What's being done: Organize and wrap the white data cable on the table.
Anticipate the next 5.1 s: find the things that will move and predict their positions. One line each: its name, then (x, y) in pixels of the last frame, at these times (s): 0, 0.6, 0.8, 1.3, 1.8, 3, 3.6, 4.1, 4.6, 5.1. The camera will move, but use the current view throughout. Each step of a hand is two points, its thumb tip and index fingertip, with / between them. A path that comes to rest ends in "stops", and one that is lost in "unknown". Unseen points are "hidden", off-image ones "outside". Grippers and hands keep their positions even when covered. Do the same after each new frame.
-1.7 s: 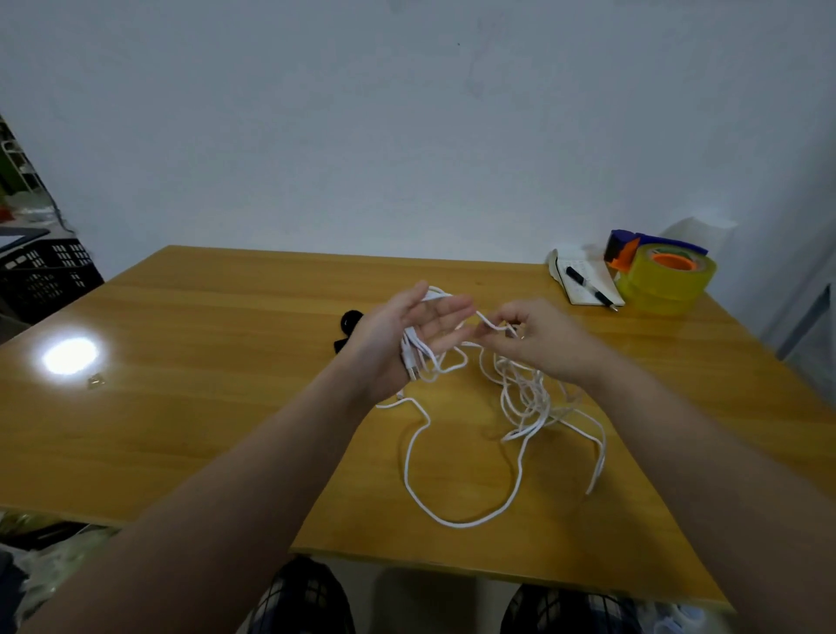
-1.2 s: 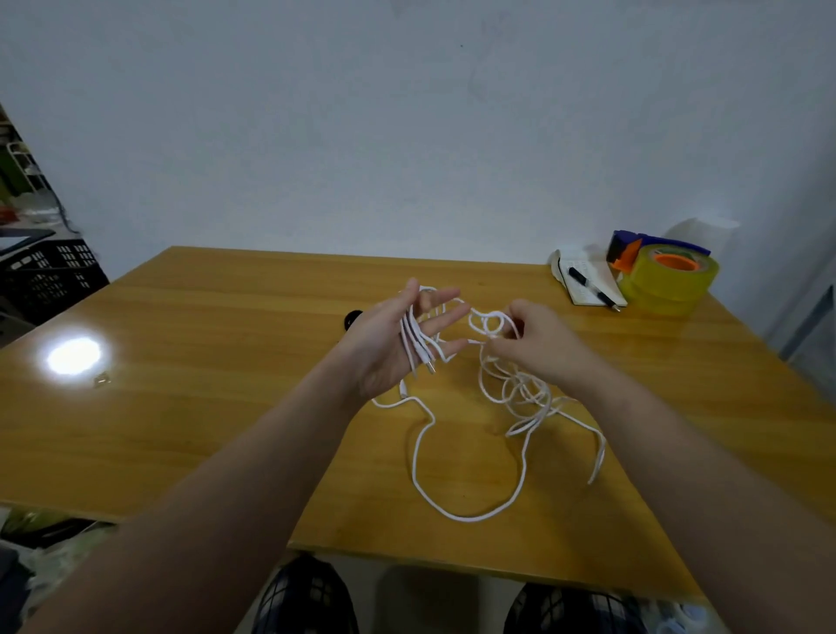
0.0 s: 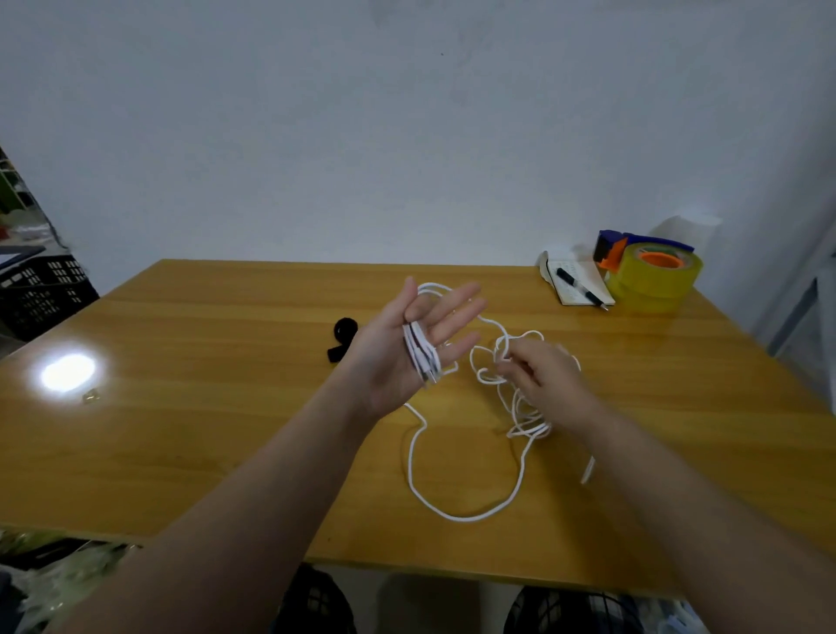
white data cable: (481, 374) (446, 373) (457, 366) (493, 386) (504, 384) (491, 377) (490, 386) (486, 383) (487, 370) (487, 372)
left hand: (417, 279)/(416, 321) (423, 265)/(452, 273) (396, 267)/(421, 279) (475, 301)/(497, 329) (491, 312)/(491, 355) (470, 322)/(446, 346) (464, 316)/(453, 347) (459, 328)/(459, 347) (428, 305)/(407, 336) (478, 331)/(452, 370)
right hand: (494, 359)/(498, 376) (470, 383)/(439, 370) (500, 375)/(474, 364) (478, 328)/(472, 333) (489, 334)/(510, 338) (484, 352)/(473, 337) (469, 339)/(474, 368) (473, 340)/(482, 357) (484, 343)/(480, 337) (532, 286)/(509, 290)

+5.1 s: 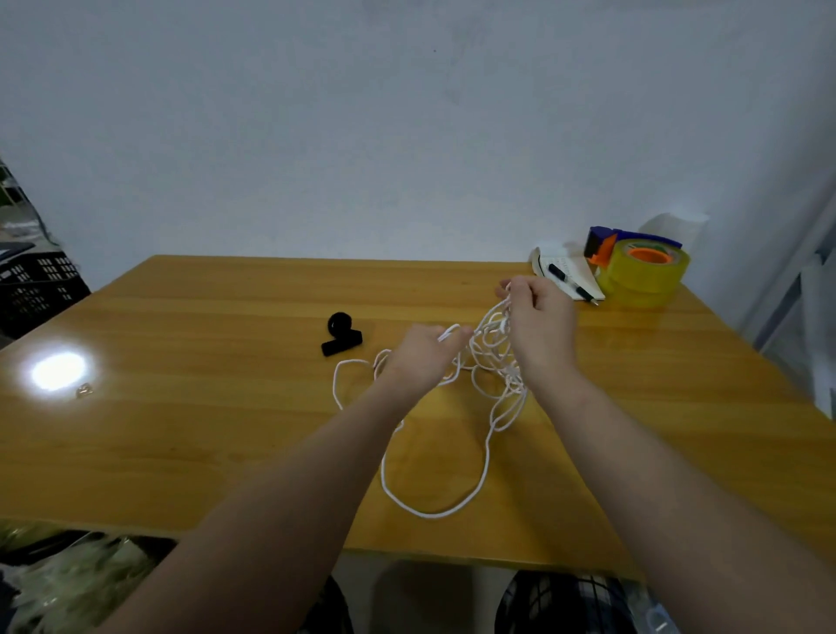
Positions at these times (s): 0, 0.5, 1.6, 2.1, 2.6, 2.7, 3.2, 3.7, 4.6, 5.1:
white data cable: (478, 363) (464, 366) (469, 360) (473, 365) (470, 406) (475, 405) (493, 389) (484, 391) (473, 376) (463, 380)
left hand: (469, 323)/(444, 362) (384, 283)/(387, 313) (429, 253)/(421, 309) (374, 240)/(378, 259) (435, 284)/(436, 308) (440, 293)/(442, 317) (450, 300)/(472, 326) (465, 319)/(481, 322) (456, 299)/(432, 323) (397, 331)/(389, 353)
right hand: (522, 279)/(499, 284) (500, 300)/(515, 330) (479, 259)/(507, 299) (498, 347)/(474, 332) (449, 350)/(406, 357) (455, 346)/(414, 354) (457, 360)/(471, 355) (442, 338)/(456, 334) (469, 309)/(476, 308) (551, 286)/(536, 280)

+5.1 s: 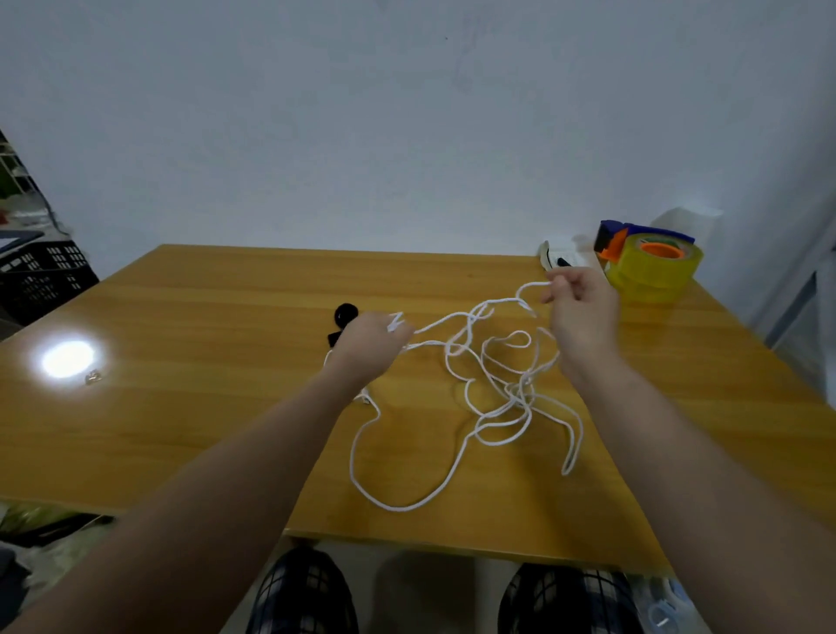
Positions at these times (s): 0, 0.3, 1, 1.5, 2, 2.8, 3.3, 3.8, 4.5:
white data cable: (470, 373) (475, 357) (465, 370) (477, 356) (444, 362) (501, 385) (518, 389) (497, 375) (491, 377)
left hand: (404, 322)/(396, 344) (368, 323)/(361, 348) (432, 279)/(411, 323) (424, 265)/(413, 296) (423, 247)/(439, 258) (478, 307)/(496, 313) (505, 285)/(510, 326) (485, 276)/(450, 318) (469, 276)/(452, 313)
right hand: (562, 279)/(547, 272) (569, 352)/(559, 350) (467, 297)/(474, 306) (511, 319)/(534, 351) (498, 393)/(438, 357) (477, 314)/(460, 307) (488, 299)/(518, 309) (477, 325)/(481, 332) (477, 329)/(493, 333)

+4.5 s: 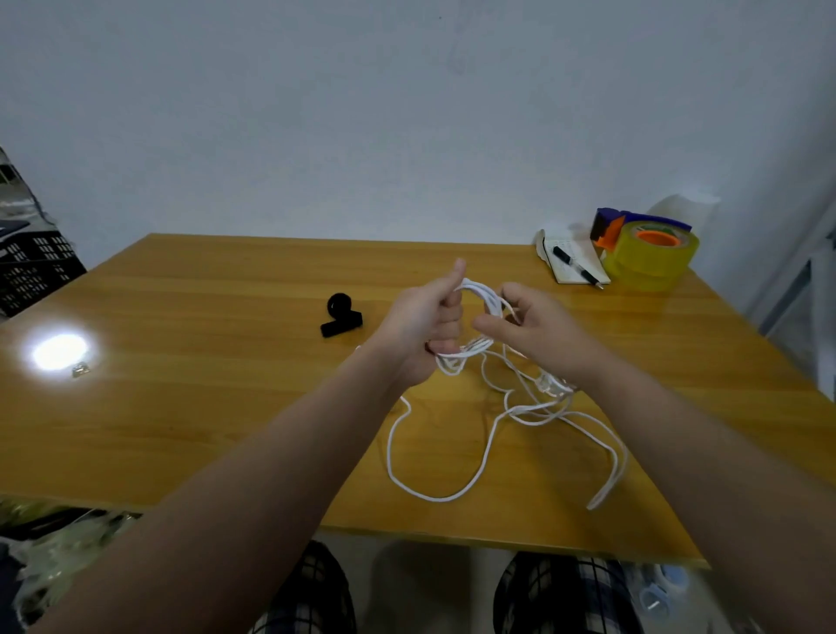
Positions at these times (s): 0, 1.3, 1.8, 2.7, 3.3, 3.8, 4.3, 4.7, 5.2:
white data cable: (486, 366) (472, 356) (479, 355) (456, 358) (460, 380) (481, 422) (529, 391) (510, 389) (500, 391)
left hand: (463, 263)/(446, 302) (429, 260)/(410, 294) (447, 233)/(460, 259) (395, 252)/(410, 255) (412, 249)/(422, 264) (448, 277)/(457, 290) (503, 290)/(506, 342) (436, 255)/(412, 295) (427, 259)/(422, 312)
right hand: (472, 318)/(488, 322) (482, 309)/(472, 325) (506, 298)/(519, 348) (474, 353)/(462, 345) (476, 321)/(472, 310) (446, 343)/(448, 352) (481, 311)/(538, 311) (497, 309)/(493, 317) (444, 327)/(442, 333)

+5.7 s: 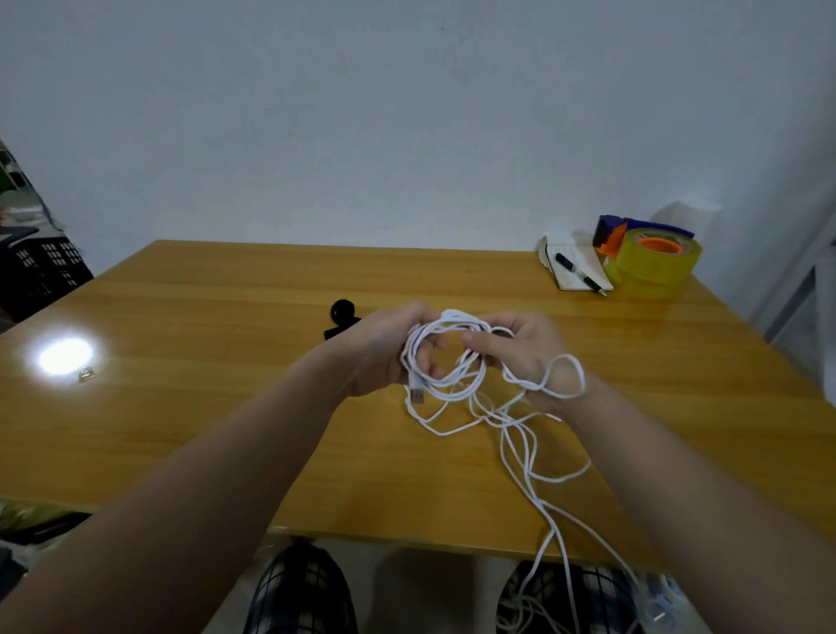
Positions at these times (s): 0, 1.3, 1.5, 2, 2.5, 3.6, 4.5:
white data cable: (486, 400) (476, 400) (480, 403) (475, 400) (481, 404) (466, 424) (460, 441)
left hand: (443, 316)/(441, 349) (390, 287)/(376, 320) (389, 284)/(378, 315) (420, 280)/(403, 311) (309, 277)/(312, 308) (415, 258)/(384, 295) (416, 261)/(425, 268)
right hand: (458, 336)/(458, 332) (531, 320)/(518, 345) (521, 348)/(517, 358) (449, 356)/(443, 328) (578, 335)/(565, 351) (487, 286)/(476, 301) (439, 386)/(420, 365)

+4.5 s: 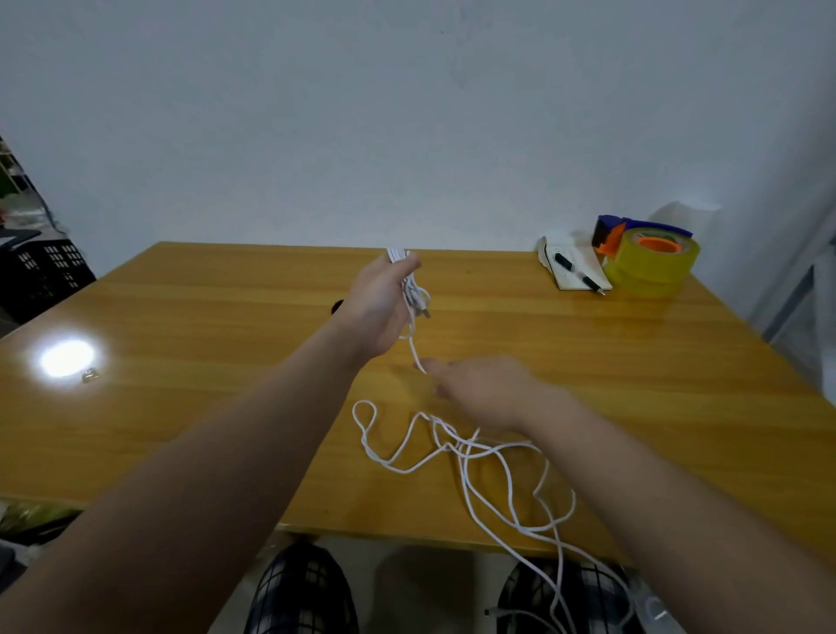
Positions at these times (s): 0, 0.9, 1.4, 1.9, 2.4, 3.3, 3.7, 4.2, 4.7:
white data cable: (460, 439) (467, 434) (469, 430) (466, 432) (463, 432) (480, 309) (484, 389) (498, 366) (480, 396)
left hand: (416, 261)/(425, 268) (457, 311)/(466, 330) (453, 290)/(417, 317) (458, 326)/(429, 350) (442, 294)/(428, 320) (420, 223)/(414, 249) (445, 285)/(431, 304) (361, 279)/(363, 298) (442, 273)/(438, 304)
right hand: (439, 384)/(420, 364) (443, 324)/(449, 328) (498, 272)/(497, 306) (474, 323)/(468, 324) (464, 298)/(465, 285) (524, 224)/(529, 224) (437, 297)/(460, 292) (568, 297)/(564, 327) (440, 304)/(440, 285)

